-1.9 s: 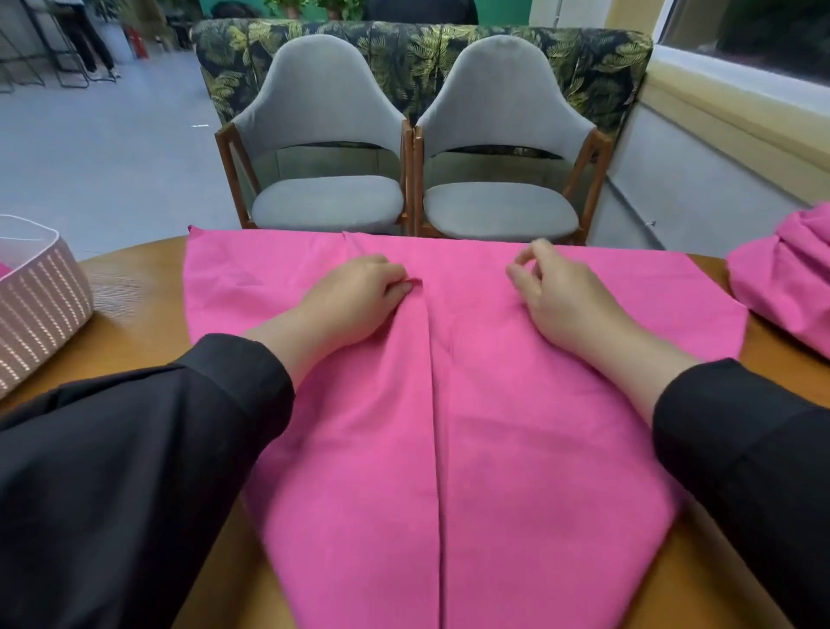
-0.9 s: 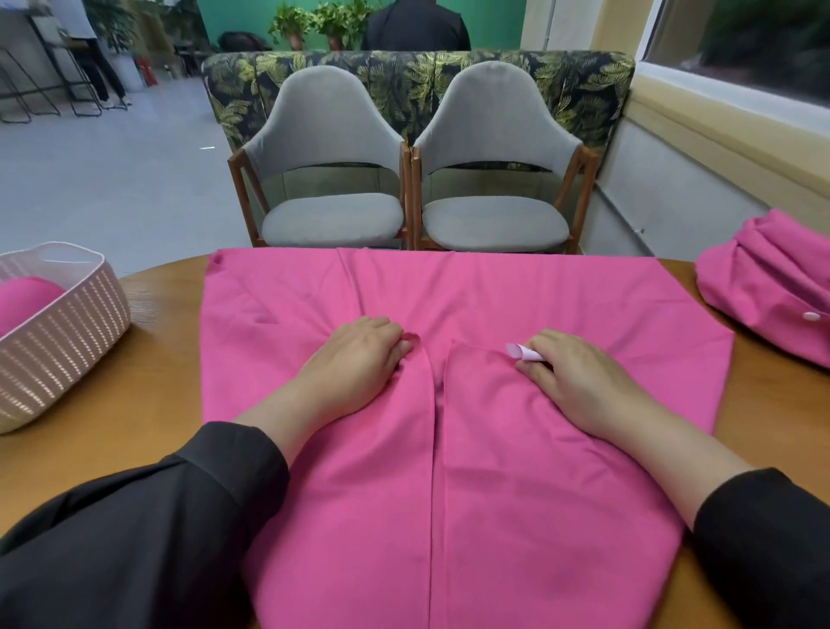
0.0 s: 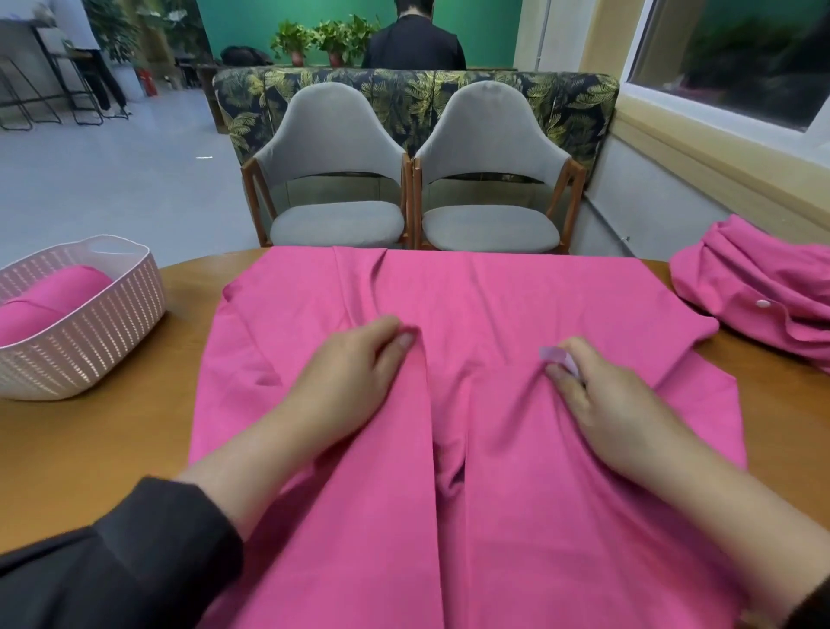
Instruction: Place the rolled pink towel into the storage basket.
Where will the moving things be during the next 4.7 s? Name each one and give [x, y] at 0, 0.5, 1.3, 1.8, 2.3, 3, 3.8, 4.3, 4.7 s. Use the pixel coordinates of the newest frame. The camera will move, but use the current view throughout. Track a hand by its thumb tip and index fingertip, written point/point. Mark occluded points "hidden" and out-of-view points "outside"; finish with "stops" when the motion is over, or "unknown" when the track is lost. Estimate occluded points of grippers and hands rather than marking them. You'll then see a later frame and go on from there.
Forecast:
pink cloth towel: [467, 441] [450, 370] [415, 344] [409, 347] [403, 348] [411, 337] [426, 349] [424, 378] [423, 408]
left hand: [411, 335]/[394, 356] [370, 259]/[362, 275] [330, 238]/[332, 247] [294, 246]/[291, 253] [305, 247]/[302, 252] [352, 229]/[347, 239] [369, 270]/[358, 276] [362, 318]/[350, 327] [355, 361]/[340, 372]
right hand: [544, 372]/[560, 383] [515, 267]/[529, 276] [442, 273]/[444, 274] [427, 265]/[433, 265] [427, 267]/[432, 263] [470, 246]/[467, 248] [497, 282]/[498, 286] [514, 344]/[516, 348] [532, 392]/[536, 398]

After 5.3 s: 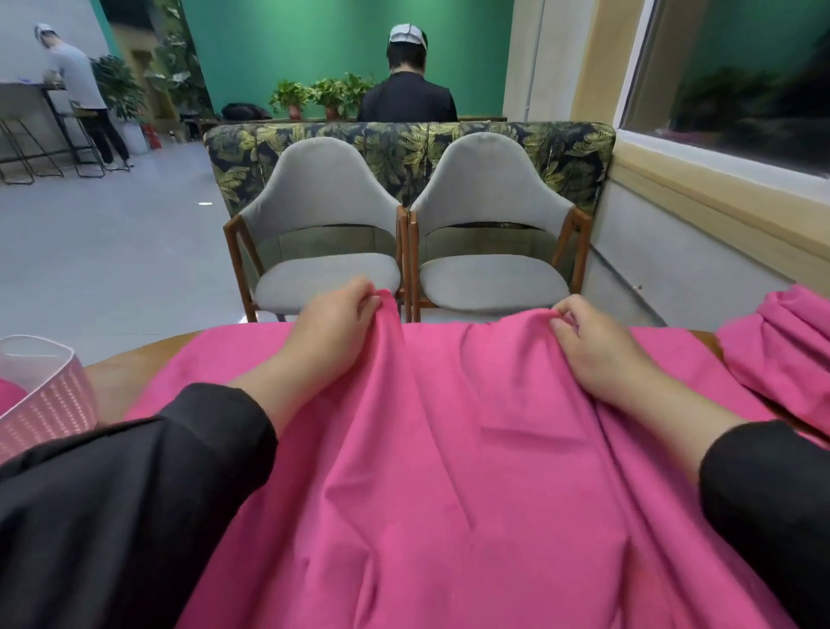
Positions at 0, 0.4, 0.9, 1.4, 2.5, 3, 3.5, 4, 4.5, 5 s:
pink cloth towel: [460, 467] [451, 447] [452, 493] [447, 601] [469, 467] [452, 479] [475, 479] [535, 485] [537, 478] [575, 440]
left hand: [372, 295]/[367, 306] [395, 351]/[394, 329] [371, 410]/[375, 379] [356, 509]/[360, 451] [381, 358]/[377, 365] [340, 380]/[343, 376] [311, 323]/[310, 326] [586, 436]/[549, 445] [587, 414]/[567, 422] [550, 303]/[547, 306]
right hand: [551, 319]/[548, 324] [528, 363]/[524, 360] [555, 428]/[542, 403] [592, 534]/[571, 486] [579, 349]/[577, 350] [591, 378]/[596, 387] [674, 303]/[660, 297] [686, 350]/[670, 321] [676, 347]/[673, 345] [666, 327]/[672, 345]

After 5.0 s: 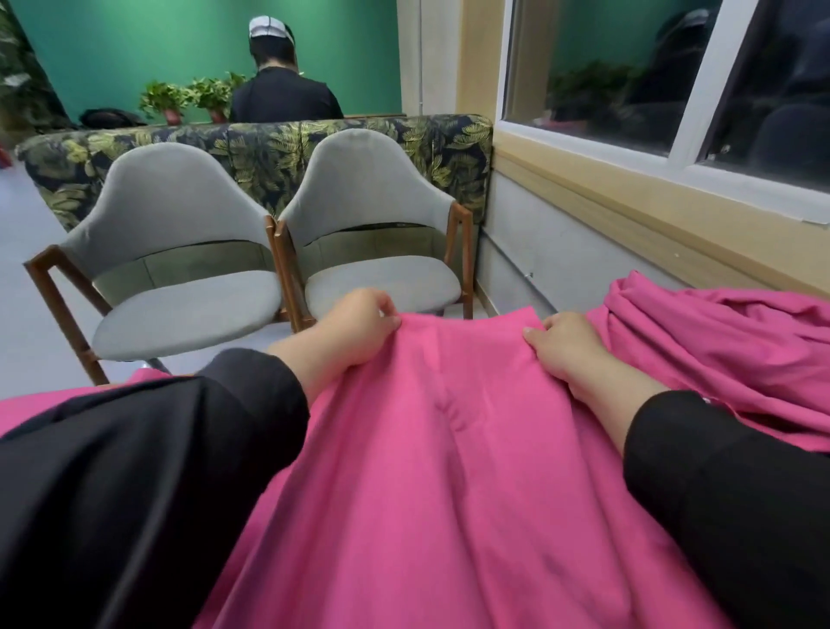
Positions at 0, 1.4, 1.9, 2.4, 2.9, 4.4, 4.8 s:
pink cloth towel: [441, 473] [278, 508] [181, 546] [161, 553] [153, 553] [171, 523] [153, 533]
left hand: [397, 319]/[394, 324] [260, 397]/[256, 405] [30, 433]/[53, 420] outside outside outside outside
right hand: [526, 327]/[533, 346] [279, 399]/[286, 394] [146, 438]/[141, 435] [116, 472]/[131, 433] [113, 476]/[128, 439] [239, 358]/[248, 362] [240, 372]/[251, 361]

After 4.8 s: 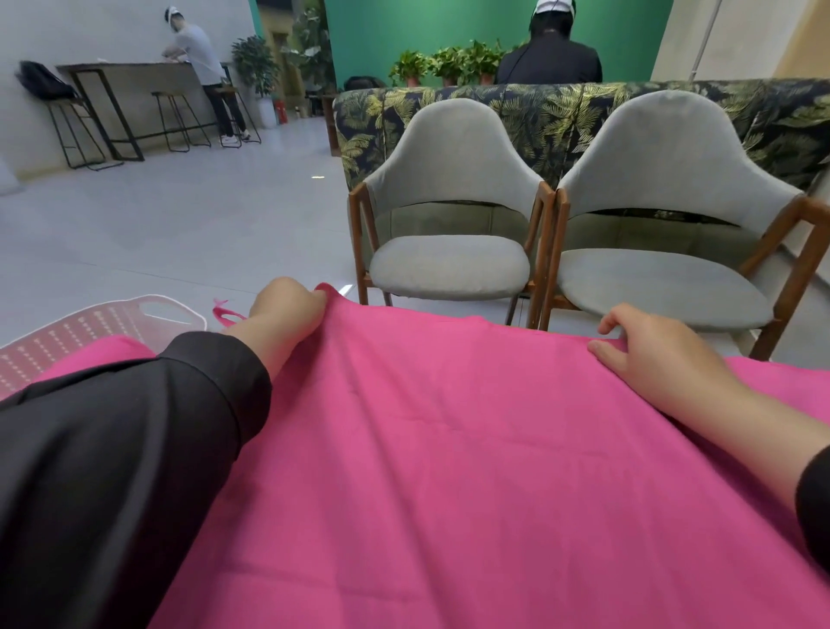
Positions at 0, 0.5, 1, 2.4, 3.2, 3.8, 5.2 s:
pink cloth towel: [480, 473] [495, 467] [532, 470] [583, 510] [621, 522] [625, 534] [624, 513]
left hand: [316, 288]/[302, 319] [290, 307]/[287, 315] [417, 323]/[432, 327] [505, 279]/[510, 256] [562, 344]/[551, 321] [571, 351]/[559, 337] [573, 369]/[554, 361]
right hand: [590, 344]/[600, 336] [611, 342]/[618, 344] [627, 348]/[612, 344] [720, 300]/[716, 279] [716, 383]/[709, 347] [721, 353]/[704, 344] [742, 378]/[754, 385]

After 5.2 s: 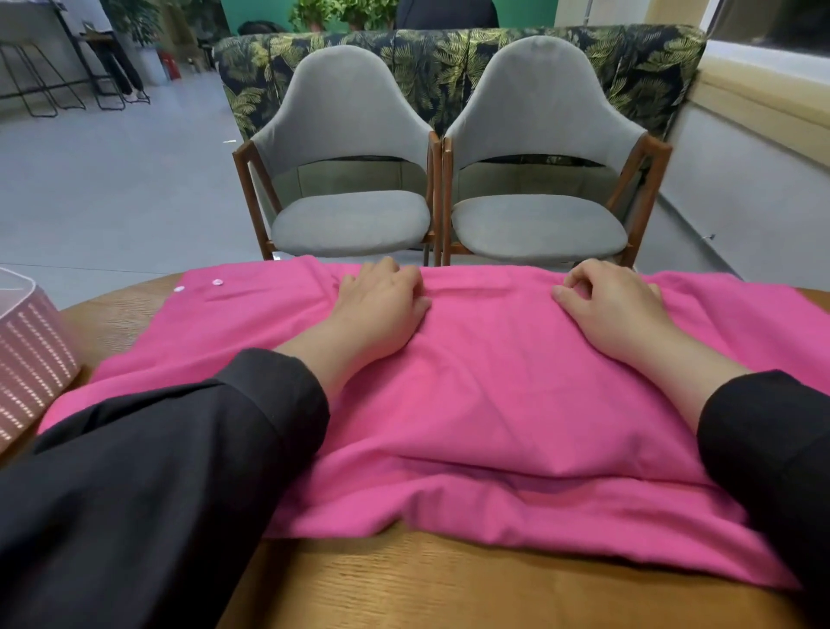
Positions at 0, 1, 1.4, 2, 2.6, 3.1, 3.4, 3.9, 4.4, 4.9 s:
pink cloth towel: [473, 409] [392, 430] [332, 458] [349, 472] [316, 502] [340, 489] [340, 489] [375, 439] [411, 421] [415, 415]
left hand: [426, 296]/[415, 293] [46, 508]/[38, 513] outside outside outside outside outside [89, 383]/[117, 366] [197, 285]/[195, 285] [177, 274]/[166, 281]
right hand: [555, 287]/[567, 292] [322, 529]/[338, 528] [307, 528]/[317, 519] [274, 535]/[297, 519] outside outside outside [298, 417]/[293, 406] [316, 351]/[314, 312] [308, 354]/[307, 311]

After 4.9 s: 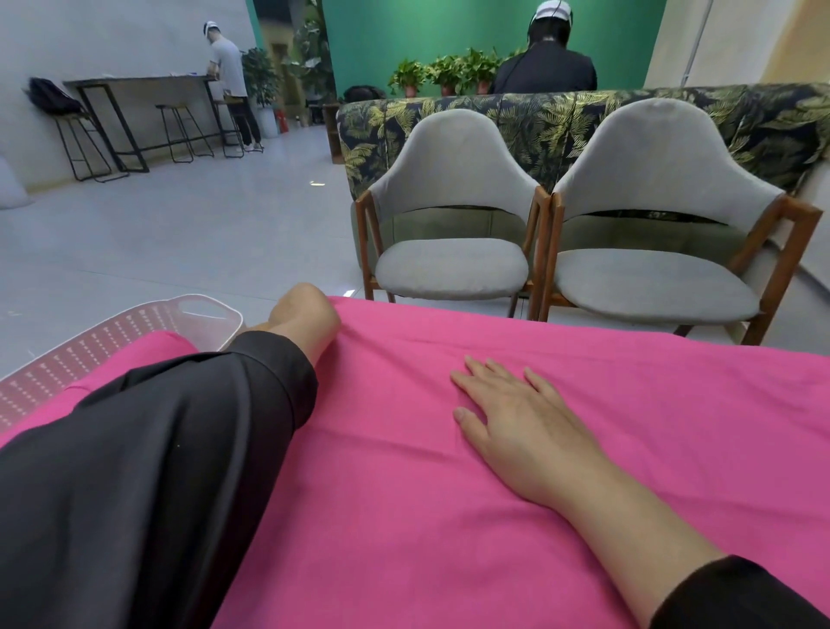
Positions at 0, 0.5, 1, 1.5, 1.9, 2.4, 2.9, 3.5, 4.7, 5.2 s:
pink cloth towel: [551, 480] [563, 501] [694, 525] [739, 559] [756, 585] [799, 624] [721, 593] [677, 544] [821, 607] [819, 607]
left hand: [323, 310]/[311, 315] [487, 422]/[489, 404] outside [619, 591]/[616, 577] outside outside outside outside outside outside
right hand: [457, 403]/[451, 359] [494, 452]/[487, 421] outside outside outside outside outside outside outside outside

